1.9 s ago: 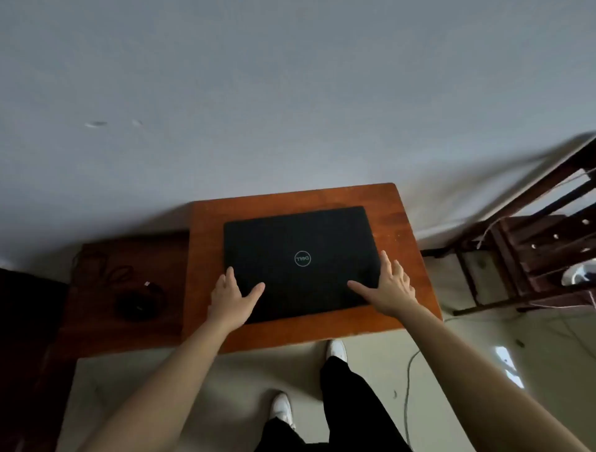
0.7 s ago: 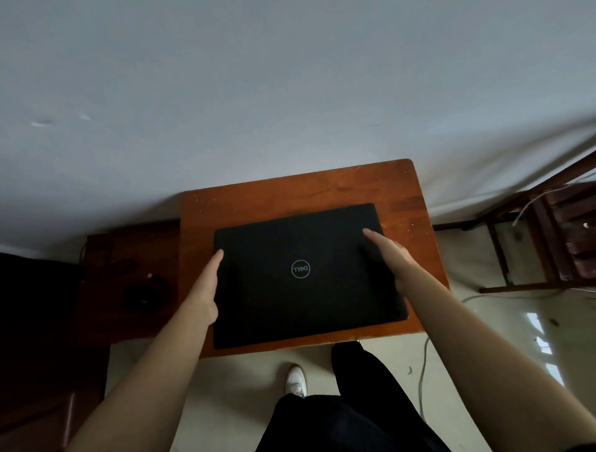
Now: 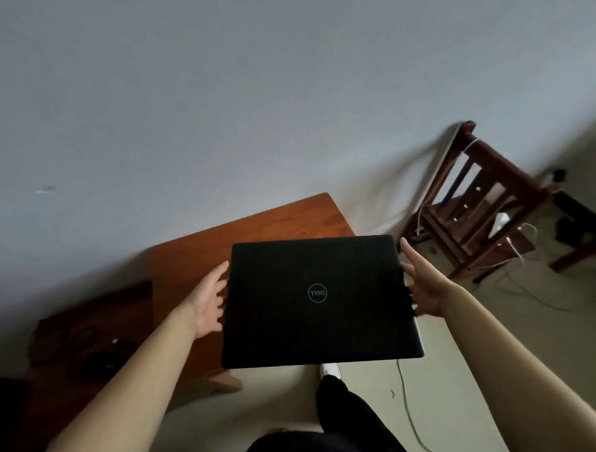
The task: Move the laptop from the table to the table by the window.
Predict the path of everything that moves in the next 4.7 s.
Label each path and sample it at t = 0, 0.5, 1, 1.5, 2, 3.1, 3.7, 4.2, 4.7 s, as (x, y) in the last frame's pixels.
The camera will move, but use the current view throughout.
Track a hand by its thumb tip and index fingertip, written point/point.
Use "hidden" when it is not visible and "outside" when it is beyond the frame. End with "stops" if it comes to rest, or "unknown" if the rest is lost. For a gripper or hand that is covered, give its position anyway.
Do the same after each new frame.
black Dell laptop: (319, 297) (523, 394) outside outside outside outside outside stops
left hand: (233, 261)/(232, 280) (457, 286)/(419, 293) outside outside outside outside outside outside outside
right hand: (399, 237)/(386, 258) outside outside outside outside outside outside outside outside

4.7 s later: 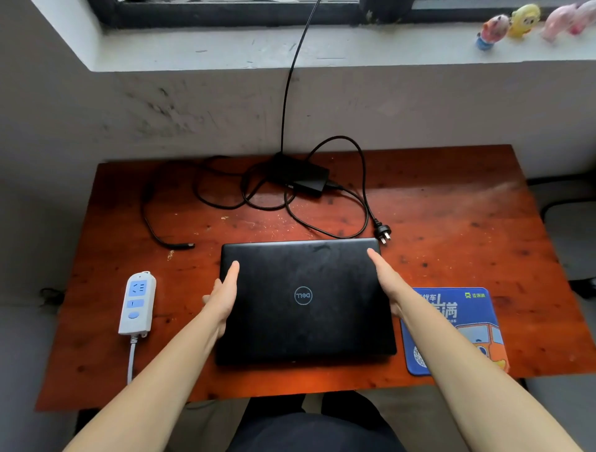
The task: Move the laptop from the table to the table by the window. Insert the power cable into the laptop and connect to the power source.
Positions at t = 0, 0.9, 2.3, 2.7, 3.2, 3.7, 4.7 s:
left hand: (235, 259)/(223, 276) (217, 301)/(198, 290) (203, 261)/(206, 257) (203, 260)/(207, 255) (206, 258)/(212, 252) (202, 261)/(212, 250) (303, 260)/(293, 240)
right hand: (367, 247)/(366, 269) (307, 272)/(311, 255) (235, 319)/(265, 252) (237, 320)/(265, 251) (237, 321)/(267, 251) (238, 320)/(266, 251) (374, 231)/(384, 216)

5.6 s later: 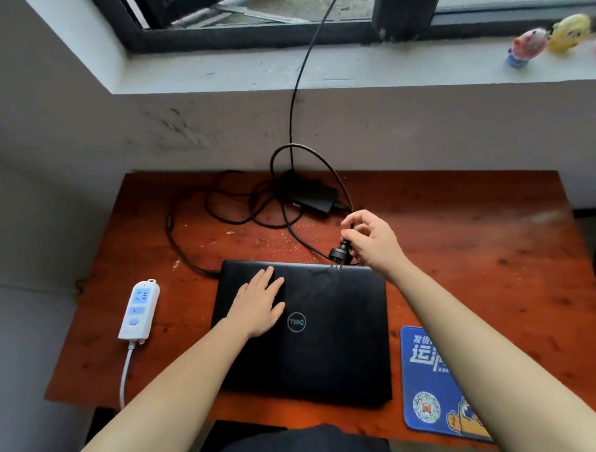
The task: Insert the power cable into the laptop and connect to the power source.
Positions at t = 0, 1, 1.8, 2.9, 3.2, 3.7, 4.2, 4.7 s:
black power cable with adapter: (307, 193) (316, 193) (295, 197) (291, 198) (289, 198) (288, 197) (289, 197) (298, 195)
small white power strip with blue sockets: (140, 310) (139, 306) (127, 314) (119, 308) (116, 311) (127, 299) (129, 292) (131, 275)
left hand: (284, 301)/(280, 273) (147, 314)/(127, 292) (133, 334)/(116, 293) (131, 327)/(105, 296) (129, 334)/(100, 302) (133, 335)/(112, 315) (132, 313)/(117, 300) (143, 287)/(127, 279)
right hand: (347, 237)/(343, 227) (240, 305)/(247, 300) (150, 313)/(172, 304) (139, 317)/(151, 307) (134, 319)/(143, 308) (122, 303)/(144, 298) (134, 298)/(154, 293) (149, 272)/(154, 253)

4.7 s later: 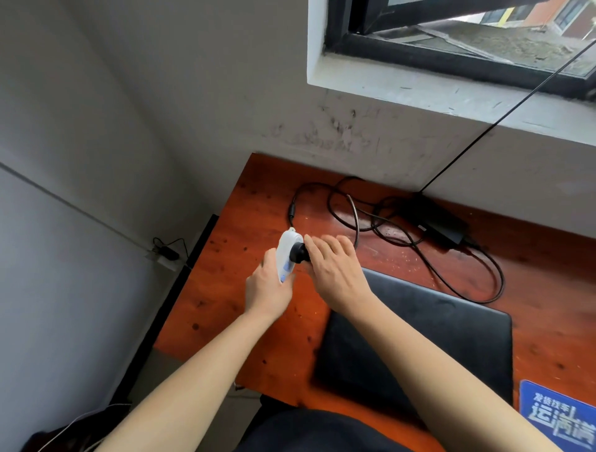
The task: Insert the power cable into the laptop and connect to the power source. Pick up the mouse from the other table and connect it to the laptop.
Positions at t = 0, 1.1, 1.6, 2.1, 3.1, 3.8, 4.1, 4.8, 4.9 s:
small white power strip with blue sockets: (287, 255) (262, 248) (263, 256) stops
left hand: (292, 270)/(278, 257) (262, 252)/(245, 231) (153, 262)/(102, 240) unknown
right hand: (309, 259)/(312, 240) (340, 275)/(352, 255) (316, 234)/(319, 198) outside unknown

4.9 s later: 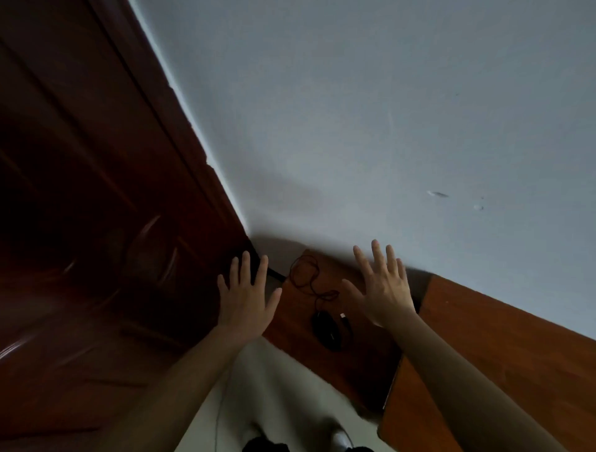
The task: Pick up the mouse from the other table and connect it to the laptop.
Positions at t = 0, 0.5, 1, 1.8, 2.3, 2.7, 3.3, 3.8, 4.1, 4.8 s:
black wired mouse: (326, 330) (326, 330) (326, 330) (322, 318) (295, 257) (367, 271) hidden hidden hidden hidden
left hand: (279, 287)/(262, 254) (315, 305)/(316, 282) (291, 310)/(289, 296) (313, 296)/(314, 298) (304, 235)/(303, 245) (376, 257)/(375, 257) unknown
right hand: (346, 278)/(360, 246) (354, 312)/(374, 294) (325, 341)/(342, 324) (346, 350)/(346, 352) (395, 289)/(396, 288) (553, 406)/(554, 401) unknown

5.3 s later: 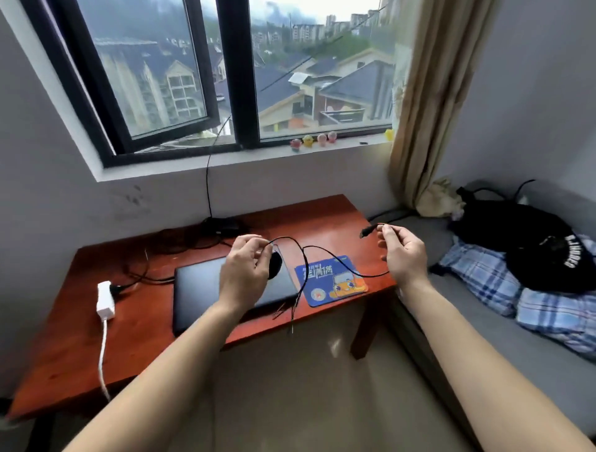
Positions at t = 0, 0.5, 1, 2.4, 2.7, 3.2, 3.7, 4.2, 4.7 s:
black wired mouse: (273, 265) (298, 210) (313, 222) (329, 249) (328, 248) (325, 255) hidden hidden hidden
left hand: (269, 248)/(270, 249) (294, 188)/(295, 191) (301, 207)/(303, 208) (329, 284)/(322, 265) (316, 262)/(305, 254) (240, 203)/(247, 212) (201, 239)/(203, 240) (142, 251)/(140, 254) (173, 272)/(169, 270)
right hand: (385, 229)/(375, 233) (366, 175)/(361, 179) (347, 178)/(343, 178) (366, 154)/(361, 154) (335, 181)/(331, 181) (272, 220)/(267, 223) (235, 227)/(238, 230) (261, 226)/(263, 229) (232, 227)/(235, 226)

